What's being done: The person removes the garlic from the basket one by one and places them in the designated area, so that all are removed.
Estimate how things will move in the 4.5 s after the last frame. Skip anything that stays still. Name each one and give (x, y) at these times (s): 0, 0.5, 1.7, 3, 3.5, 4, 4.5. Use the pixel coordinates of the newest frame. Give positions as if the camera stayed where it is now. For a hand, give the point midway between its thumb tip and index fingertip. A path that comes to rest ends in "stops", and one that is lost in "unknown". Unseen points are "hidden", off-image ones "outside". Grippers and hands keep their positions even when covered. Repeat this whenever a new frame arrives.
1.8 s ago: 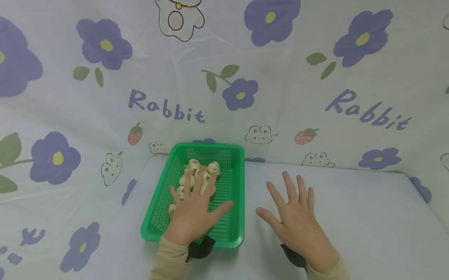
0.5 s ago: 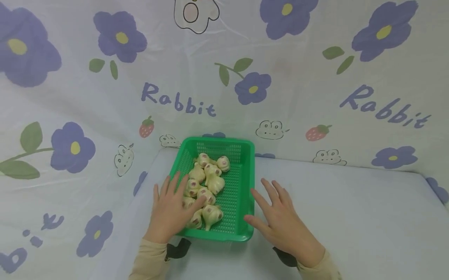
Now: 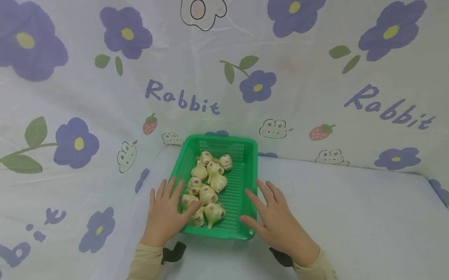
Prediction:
right hand: (245, 198) (240, 197) (223, 181) (217, 179) (216, 179) (218, 181) (219, 183)

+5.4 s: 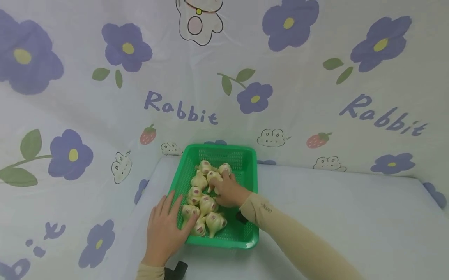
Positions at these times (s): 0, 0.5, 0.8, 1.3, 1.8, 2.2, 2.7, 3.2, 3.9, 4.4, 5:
garlic bulb: (217, 185) (221, 182) (223, 181) (229, 180) (244, 172) (259, 168) (278, 165) (273, 170) (265, 172) stops
right hand: (219, 189) (222, 186) (225, 184) (229, 182) (240, 176) (254, 170) (271, 166) (268, 170) (261, 171) stops

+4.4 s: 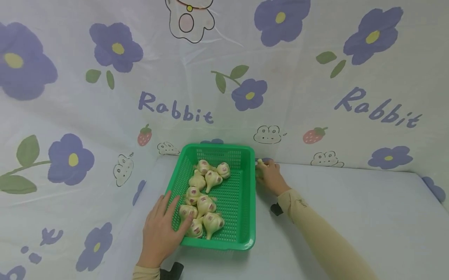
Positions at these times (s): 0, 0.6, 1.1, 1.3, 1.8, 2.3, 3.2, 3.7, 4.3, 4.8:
right hand: (258, 169) (257, 169) (264, 170) (264, 172) (264, 170) (255, 170) (229, 175) (216, 179) (207, 181) (206, 188)

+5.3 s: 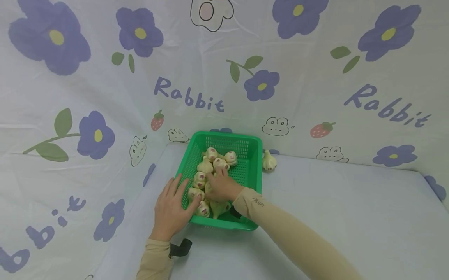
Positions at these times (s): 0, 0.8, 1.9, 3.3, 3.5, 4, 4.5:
garlic bulb: (210, 188) (211, 188) (213, 185) (233, 170) (240, 167) (264, 163) (285, 159)
right hand: (213, 179) (214, 180) (216, 180) (234, 167) (240, 165) (262, 161) (279, 158)

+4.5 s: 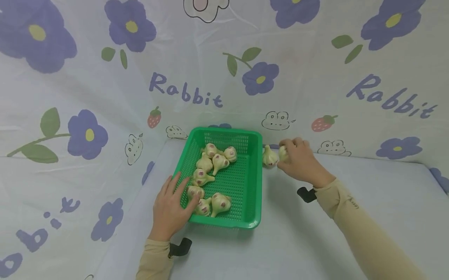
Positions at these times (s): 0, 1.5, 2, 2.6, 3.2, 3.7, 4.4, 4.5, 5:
garlic bulb: (285, 154) (289, 160) (289, 161) (291, 163) (295, 165) stops
right hand: (279, 153) (284, 156) (286, 156) (289, 156) (291, 158) (286, 162) (272, 157) (269, 156) (243, 166)

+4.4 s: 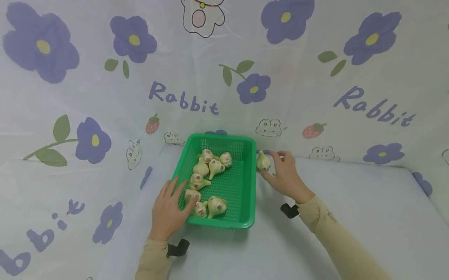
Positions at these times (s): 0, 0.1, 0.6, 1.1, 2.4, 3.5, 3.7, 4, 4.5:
right hand: (266, 161) (262, 160) (238, 170) (223, 183) (214, 202) (216, 206) (216, 206) (217, 201) (217, 195)

